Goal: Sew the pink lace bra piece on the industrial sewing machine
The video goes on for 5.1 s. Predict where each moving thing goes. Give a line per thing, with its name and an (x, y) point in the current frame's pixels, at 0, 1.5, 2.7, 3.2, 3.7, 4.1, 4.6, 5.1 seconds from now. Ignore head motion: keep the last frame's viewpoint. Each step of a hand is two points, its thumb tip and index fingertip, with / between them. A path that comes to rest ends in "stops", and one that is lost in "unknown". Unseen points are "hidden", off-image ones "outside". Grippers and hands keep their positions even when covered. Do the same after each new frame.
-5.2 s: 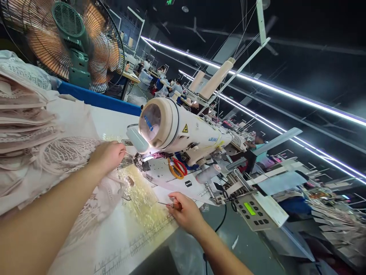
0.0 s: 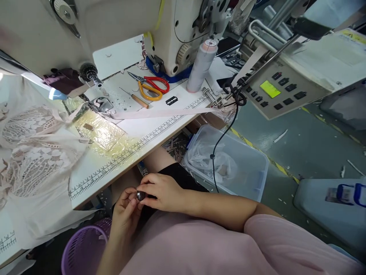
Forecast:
small bobbin of pale thread: hidden hidden (146, 186) (143, 183) (143, 187) (139, 196) stops
right hand: (141, 201)/(137, 192) (145, 199)/(142, 192) (148, 191)/(146, 182) (141, 184)/(139, 182) (145, 194)/(136, 182) (143, 197)/(137, 196) (145, 194)/(135, 197) (147, 192)/(133, 196)

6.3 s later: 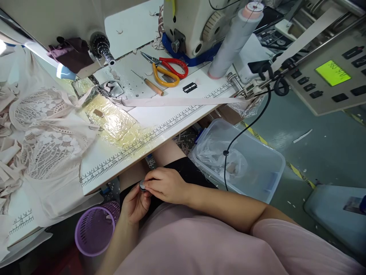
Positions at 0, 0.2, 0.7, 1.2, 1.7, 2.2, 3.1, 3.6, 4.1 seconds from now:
metal bobbin case: (142, 186) (144, 184) (144, 186) (139, 187) (144, 196) (138, 189) (143, 192) (135, 183) (132, 183)
right hand: (146, 188)/(144, 186) (147, 188)/(147, 187) (149, 188)/(149, 190) (146, 197)/(149, 200) (139, 174)/(145, 177) (149, 191)/(148, 192) (152, 182)/(154, 186) (151, 199)/(150, 201) (148, 204)/(151, 208)

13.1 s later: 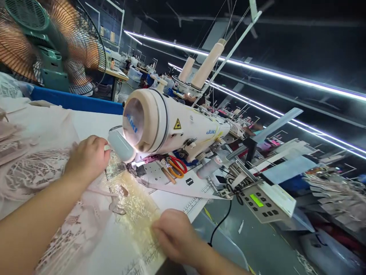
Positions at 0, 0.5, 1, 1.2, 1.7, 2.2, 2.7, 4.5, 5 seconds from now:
pink lace bra piece: (49, 195) (53, 195) (56, 196) (58, 196) (60, 204) (61, 198) (60, 199) (63, 201) (112, 221)
right hand: (157, 230)/(153, 235) (161, 192)/(158, 189) outside outside (162, 246)/(172, 255) (159, 237)/(162, 244) (160, 235)/(164, 242) (163, 240)/(162, 242) (166, 246)/(164, 250)

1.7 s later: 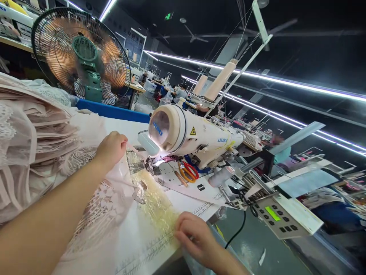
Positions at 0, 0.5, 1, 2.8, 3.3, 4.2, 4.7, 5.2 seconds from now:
pink lace bra piece: (97, 187) (101, 181) (101, 182) (102, 184) (139, 202) (115, 187) (117, 179) (132, 205)
left hand: (122, 143)/(126, 141) (120, 173)/(127, 178) (123, 179)/(128, 185) (81, 222)/(92, 202) (160, 216)/(151, 207) (143, 179)/(148, 177) (144, 199)/(137, 203) (144, 195)/(138, 194)
right hand: (177, 234)/(185, 244) (173, 227)/(176, 234) (174, 225)/(178, 232) (178, 229)/(176, 232) (180, 234)/(178, 239) (145, 218)/(143, 215) unknown

